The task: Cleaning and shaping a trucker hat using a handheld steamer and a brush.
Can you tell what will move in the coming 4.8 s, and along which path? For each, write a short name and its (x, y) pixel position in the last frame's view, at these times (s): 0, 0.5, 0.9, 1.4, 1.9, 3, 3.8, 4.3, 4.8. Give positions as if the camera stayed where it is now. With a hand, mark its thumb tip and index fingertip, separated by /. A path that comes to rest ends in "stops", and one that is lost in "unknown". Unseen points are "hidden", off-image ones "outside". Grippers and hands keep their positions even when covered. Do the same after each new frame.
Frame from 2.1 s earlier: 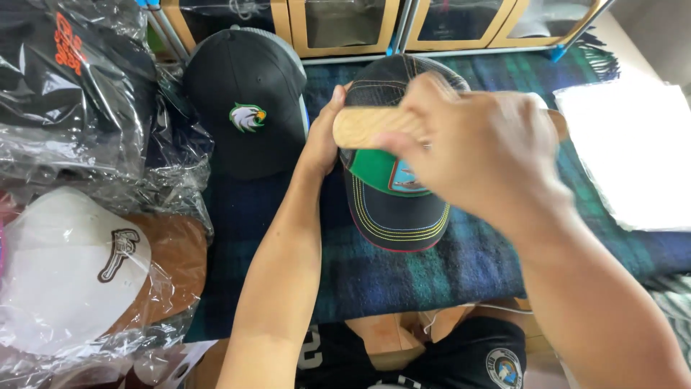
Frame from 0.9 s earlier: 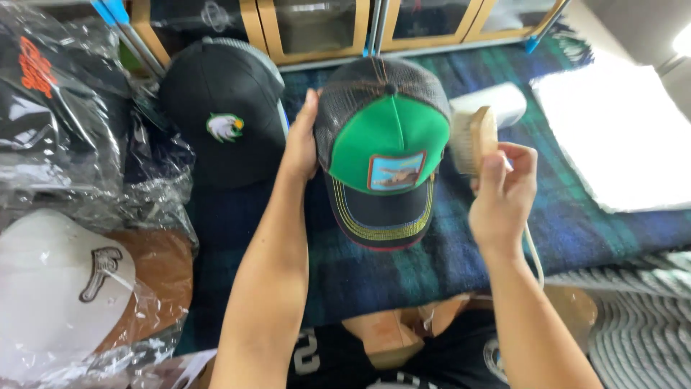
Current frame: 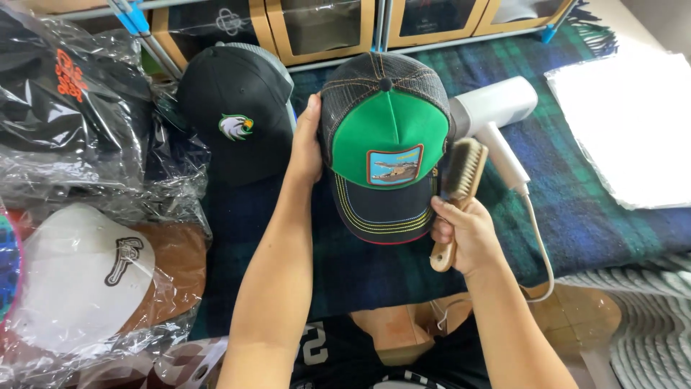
green and black trucker hat: (385, 144) (386, 111) (384, 94) (368, 45) (340, 59) (371, 67) (346, 55) (329, 60) (356, 61)
wooden bristle brush: (459, 200) (477, 175) (485, 149) (475, 102) (478, 72) (512, 58) (509, 80) (430, 57) (503, 19)
left hand: (322, 90)/(344, 80) (306, 90)/(335, 68) (299, 92)/(300, 74) (285, 124)/(268, 60) (289, 127)/(311, 88) (280, 125)/(312, 97) (279, 153)/(311, 70) (266, 150)/(290, 64) (214, 139)/(293, 66)
right hand: (433, 200)/(441, 200) (457, 163)/(452, 147) (456, 141)/(459, 130) (430, 111)/(431, 115) (453, 107)/(477, 66) (469, 84)/(469, 79) (430, 89)/(460, 65) (440, 87)/(472, 61) (512, 58)/(534, 42)

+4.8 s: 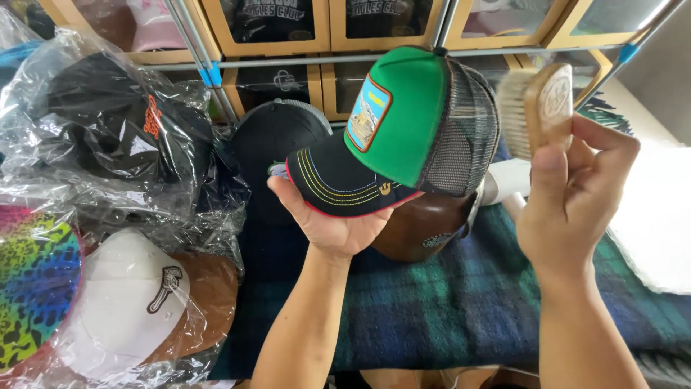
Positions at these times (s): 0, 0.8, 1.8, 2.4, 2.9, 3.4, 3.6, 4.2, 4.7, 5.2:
green and black trucker hat: (405, 132) (347, 142) (359, 167) (366, 163) (364, 159) (366, 152) (370, 151) (386, 159) (392, 209) (421, 163)
wooden bristle brush: (540, 117) (437, 154) (432, 181) (476, 144) (451, 165) (430, 179) (503, 116) (452, 201) (500, 162) (536, 170)
left hand: (272, 183)/(350, 130) (338, 180)/(364, 150) (396, 256)/(413, 172) (307, 173)/(373, 118) (297, 212)/(362, 136) (247, 179)/(348, 149) (253, 175)/(367, 158) (258, 167)/(357, 158) (280, 163)/(338, 146) (315, 147)/(353, 149)
right hand: (548, 150)/(566, 137) (443, 186)/(469, 148) (432, 214)/(461, 172) (477, 173)/(509, 141) (454, 193)/(481, 184) (442, 208)/(461, 170) (516, 140)/(531, 133) (464, 230)/(479, 194) (510, 151)/(482, 184) (499, 167)/(512, 160)

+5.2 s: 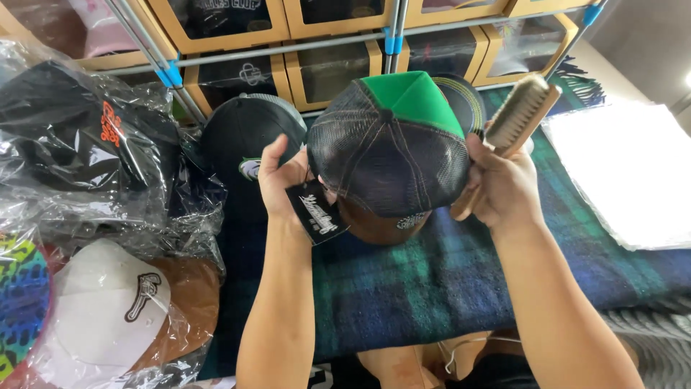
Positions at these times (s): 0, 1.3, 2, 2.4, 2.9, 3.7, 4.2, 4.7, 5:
green and black trucker hat: (394, 143) (396, 163) (397, 158) (396, 158) (391, 148) (373, 112) (374, 127) (376, 122) (381, 134)
wooden bristle brush: (510, 138) (477, 178) (443, 193) (436, 189) (489, 162) (492, 123) (491, 150) (491, 147) (468, 133)
left hand: (283, 137)/(323, 135) (387, 219)/(328, 114) (383, 212)/(332, 118) (367, 177)/(338, 117) (352, 169)/(323, 116) (347, 166)/(329, 152) (338, 179)/(324, 169) (335, 180)/(330, 154) (351, 184)/(345, 166)
right hand: (473, 138)/(486, 130) (454, 169)/(459, 186) (446, 214)/(451, 208) (436, 207)/(452, 213) (458, 162)/(464, 149) (460, 114)/(460, 132) (457, 144)/(455, 147) (459, 142)/(455, 146) (440, 139)/(438, 134)

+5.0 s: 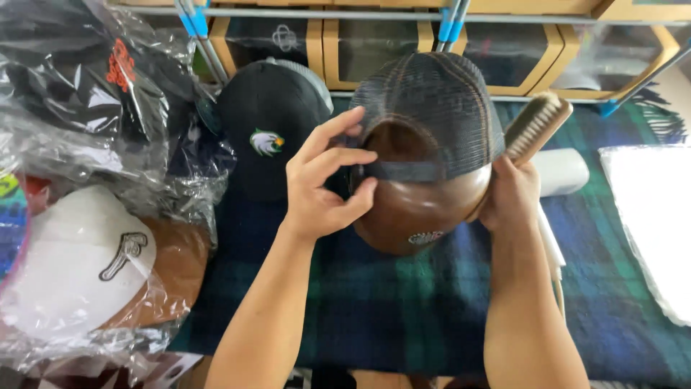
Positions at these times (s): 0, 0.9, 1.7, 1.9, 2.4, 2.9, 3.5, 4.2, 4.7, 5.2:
green and black trucker hat: (425, 119) (431, 122) (436, 134) (434, 137) (436, 134) (447, 128) (428, 109) (417, 170) (430, 164) (427, 174)
wooden bristle brush: (529, 138) (519, 143) (522, 142) (522, 142) (524, 138) (553, 125) (545, 181) (531, 163) (580, 151) (466, 237)
left hand: (377, 174)/(374, 150) (402, 201)/(379, 120) (381, 168)/(364, 123) (385, 173)/(349, 97) (354, 144)/(362, 101) (351, 149)/(363, 123) (366, 146)/(393, 148) (361, 207)/(353, 182) (366, 211)/(350, 190) (375, 226)/(356, 211)
right hand: (493, 139)/(491, 133) (485, 158)/(488, 166) (488, 144)/(494, 162) (492, 146)/(480, 151) (496, 149)/(485, 154) (516, 127)/(521, 142) (477, 181)/(507, 169) (475, 172)/(500, 151) (597, 166)/(584, 157) (478, 252)/(495, 239)

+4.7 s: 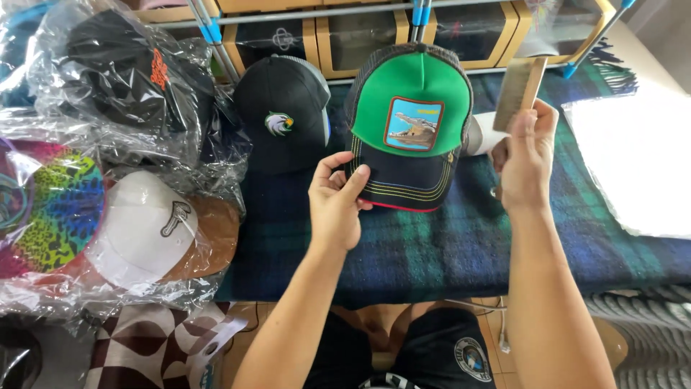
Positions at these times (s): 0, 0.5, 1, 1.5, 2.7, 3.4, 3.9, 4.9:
green and black trucker hat: (408, 128) (408, 137) (406, 137) (406, 144) (411, 150) (413, 150) (410, 148) (508, 27)
wooden bristle brush: (518, 103) (440, 177) (404, 188) (491, 152) (454, 66) (544, 124) (548, 169) (574, 180)
left hand: (363, 169)/(349, 157) (371, 182)/(356, 173) (363, 200)/(362, 192) (363, 179)/(339, 172) (384, 178)/(351, 108) (341, 131)/(356, 109) (341, 131)/(353, 109) (330, 144)/(352, 111)
right hand: (530, 111)/(523, 107) (450, 186)/(462, 175) (390, 198)/(395, 176) (495, 170)/(525, 147) (461, 71)/(458, 64) (569, 174)/(548, 133) (582, 195)/(572, 174) (548, 65)/(546, 57)

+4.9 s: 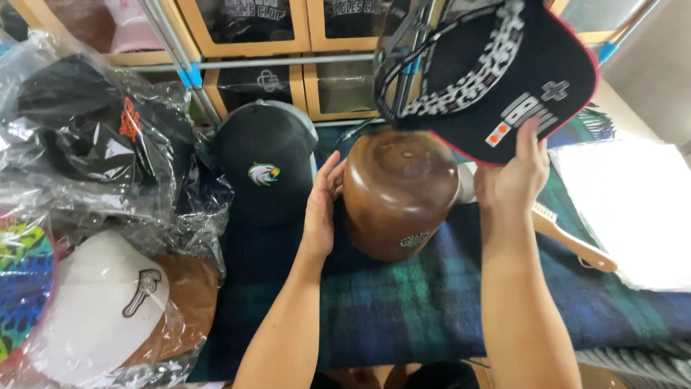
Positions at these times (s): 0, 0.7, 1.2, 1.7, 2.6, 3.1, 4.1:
green and black trucker hat: (491, 76) (453, 91) (459, 92) (459, 88) (452, 93) (457, 91) (520, 82)
left hand: (312, 195)/(335, 156) (399, 98)/(374, 80) (398, 13)/(387, 11) (373, 12)/outside (382, 33)/(412, 19) unknown
right hand: (536, 118)/(532, 108) (487, 148)/(491, 124) (482, 162)/(485, 126) (462, 180)/(473, 129) (469, 173)/(468, 136) (464, 169)/(465, 148) (485, 155)/(497, 138)

